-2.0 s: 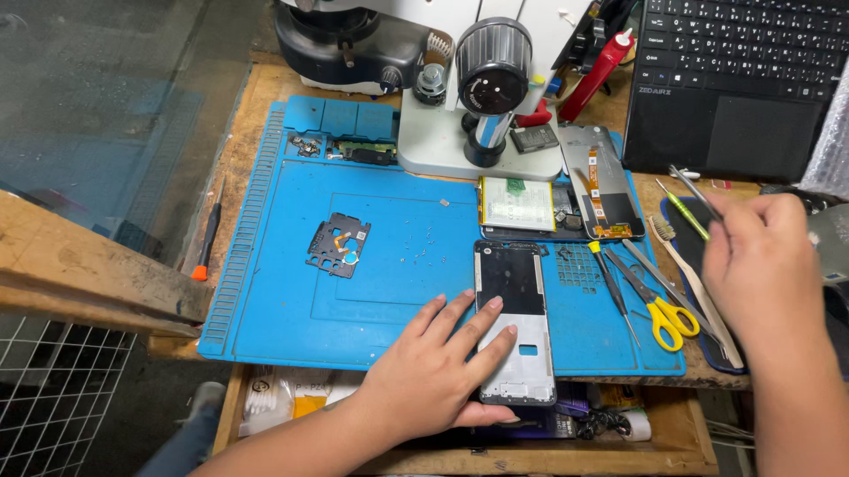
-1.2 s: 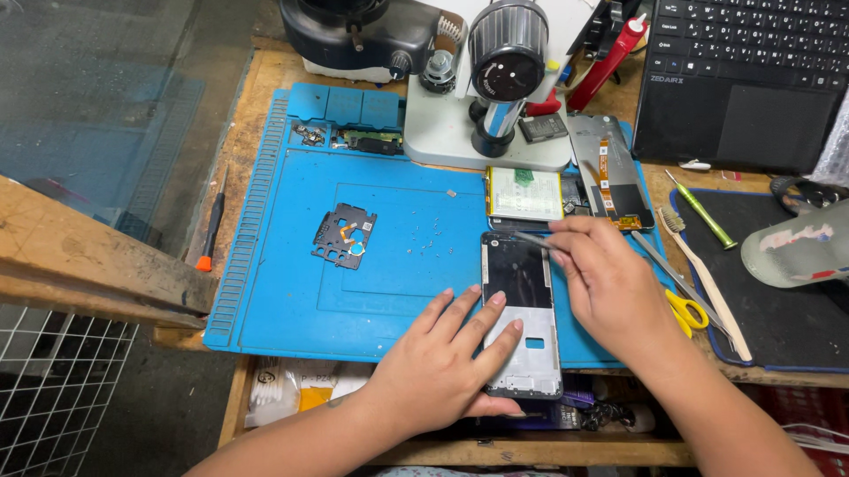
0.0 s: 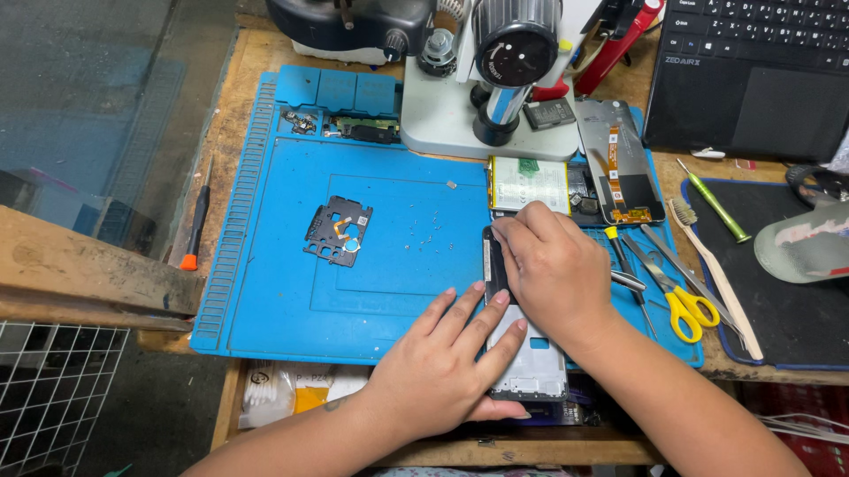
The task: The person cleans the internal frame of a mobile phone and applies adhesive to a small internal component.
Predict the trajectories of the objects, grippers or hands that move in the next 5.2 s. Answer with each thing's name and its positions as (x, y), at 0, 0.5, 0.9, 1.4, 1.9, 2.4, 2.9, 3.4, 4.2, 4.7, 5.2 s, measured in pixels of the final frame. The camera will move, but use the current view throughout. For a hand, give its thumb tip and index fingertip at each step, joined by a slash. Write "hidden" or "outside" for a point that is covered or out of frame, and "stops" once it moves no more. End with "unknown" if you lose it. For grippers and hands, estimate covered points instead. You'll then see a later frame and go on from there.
right hand: (498, 236)/(498, 227) (503, 249)/(493, 230) (505, 271)/(492, 241) (506, 287)/(494, 262) (501, 235)/(504, 227) (498, 232)/(498, 224) (499, 230)/(497, 223) (497, 235)/(496, 224) (497, 244)/(495, 237) (496, 242)/(495, 234) (496, 251)/(495, 244)

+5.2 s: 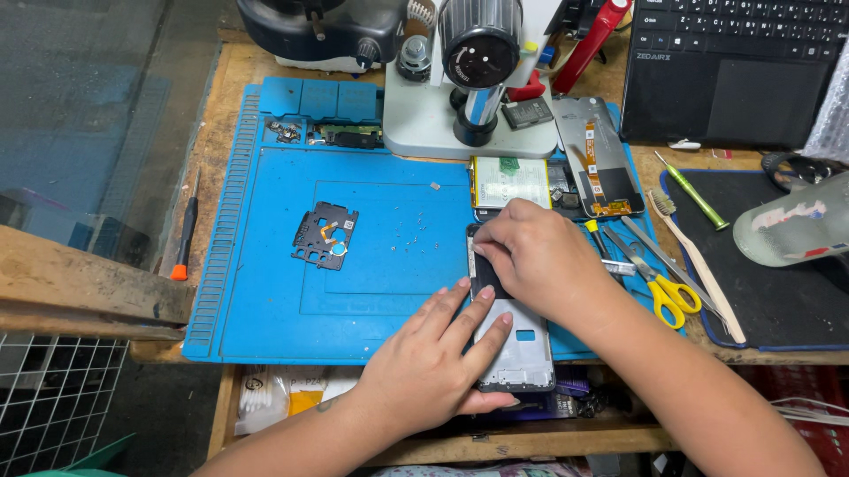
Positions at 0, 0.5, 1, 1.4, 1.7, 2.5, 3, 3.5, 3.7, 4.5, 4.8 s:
slim silver metal cutter: (617, 268) (616, 267) (620, 270) (616, 280) (615, 269) (608, 271) (608, 261) (615, 278) (622, 288) (602, 261) (601, 260)
right hand: (482, 248)/(481, 242) (480, 248)/(479, 242) (482, 257)/(479, 250) (482, 262)/(482, 256) (486, 234)/(485, 226) (481, 225)/(483, 220) (477, 231)/(478, 226) (481, 256)/(482, 251) (489, 279)/(483, 269) (483, 233)/(482, 223) (489, 246)/(481, 221)

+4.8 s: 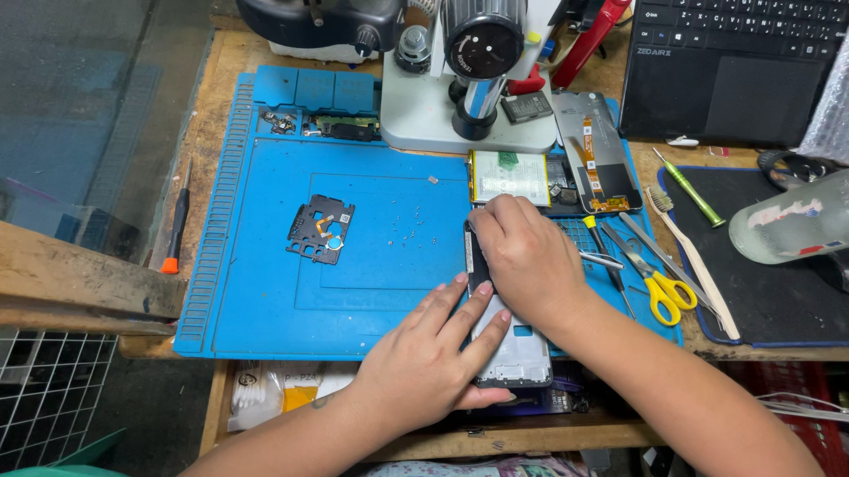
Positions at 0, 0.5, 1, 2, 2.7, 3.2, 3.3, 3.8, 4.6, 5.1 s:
slim silver metal cutter: (598, 258) (607, 255) (599, 264) (607, 274) (619, 253) (611, 263) (610, 262) (614, 264) (598, 248) (597, 245)
right hand: (486, 243)/(478, 218) (480, 250)/(479, 239) (483, 234)/(477, 218) (487, 280)/(476, 249) (488, 239)/(488, 231) (488, 241)/(496, 234) (494, 238)/(495, 229) (491, 241)/(493, 235) (487, 235)/(477, 215) (490, 240)/(475, 217)

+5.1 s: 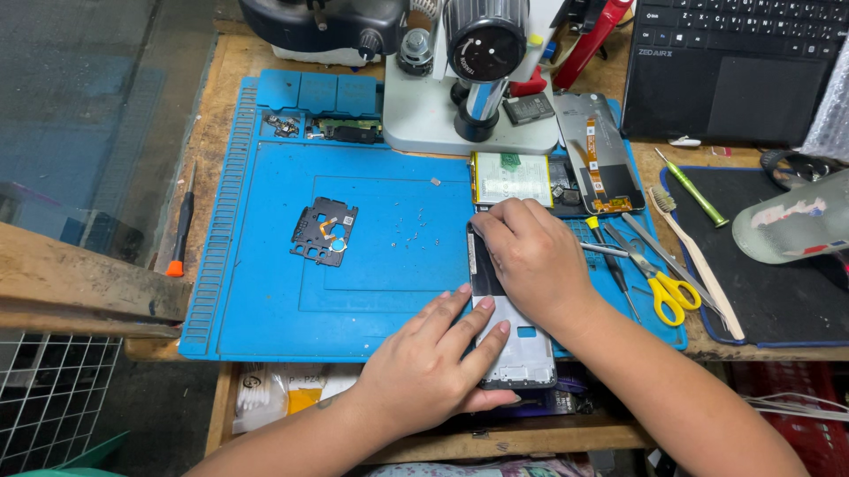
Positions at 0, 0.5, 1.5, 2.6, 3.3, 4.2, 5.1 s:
slim silver metal cutter: (601, 249) (603, 249) (601, 239) (612, 293) (605, 253) (615, 290) (604, 264)
right hand: (494, 243)/(478, 220) (488, 262)/(477, 236) (481, 230)/(478, 221) (491, 318)/(477, 291) (484, 235)/(483, 229) (493, 303)/(484, 276) (483, 246)/(482, 238)

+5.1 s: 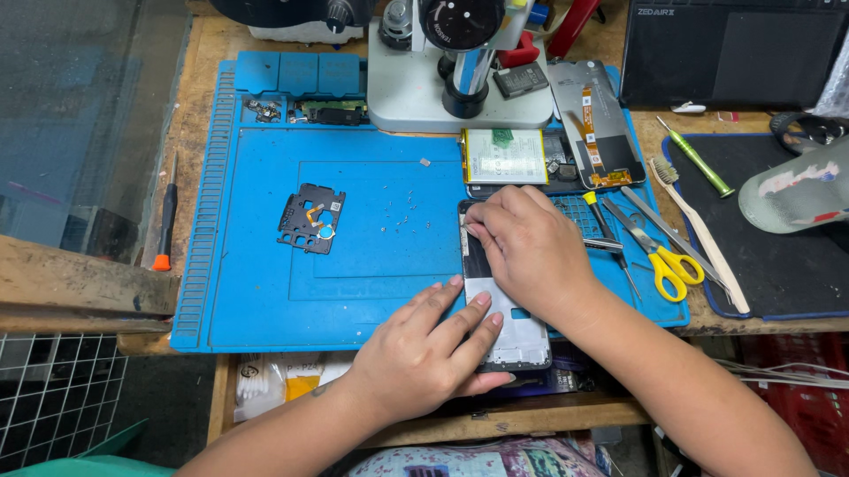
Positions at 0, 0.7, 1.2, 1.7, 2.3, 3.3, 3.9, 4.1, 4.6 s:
slim silver metal cutter: (601, 244) (611, 281) (621, 265) (615, 272) (615, 271) (618, 285) (619, 289) (615, 281) (615, 289)
right hand: (474, 229)/(473, 221) (487, 296)/(475, 269) (488, 282)/(483, 267) (479, 263)/(481, 253) (479, 263)/(478, 253) (478, 269)/(479, 262) (480, 283)/(480, 275) (478, 274)/(479, 268) (477, 286)/(480, 281)

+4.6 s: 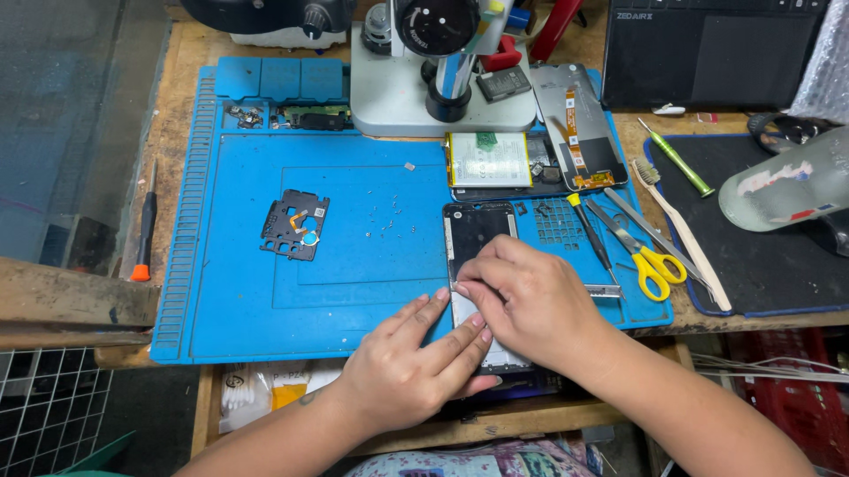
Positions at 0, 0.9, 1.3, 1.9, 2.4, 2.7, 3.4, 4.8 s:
slim silver metal cutter: (601, 290) (603, 295) (603, 299) (606, 308) (603, 297) (601, 298) (608, 323) (602, 287)
left hand: (493, 378)/(481, 332) (489, 372)/(476, 338) (490, 381)/(441, 245) (493, 382)/(435, 238) (495, 386)/(436, 241) (494, 387)/(435, 239) (493, 381)/(440, 245) (491, 382)/(440, 247)
right hand: (464, 290)/(467, 285) (465, 299)/(469, 295) (464, 300)/(467, 294) (470, 308)/(471, 300) (490, 309)/(462, 283) (482, 303)/(465, 283) (484, 351)/(468, 318) (465, 281)/(462, 271)

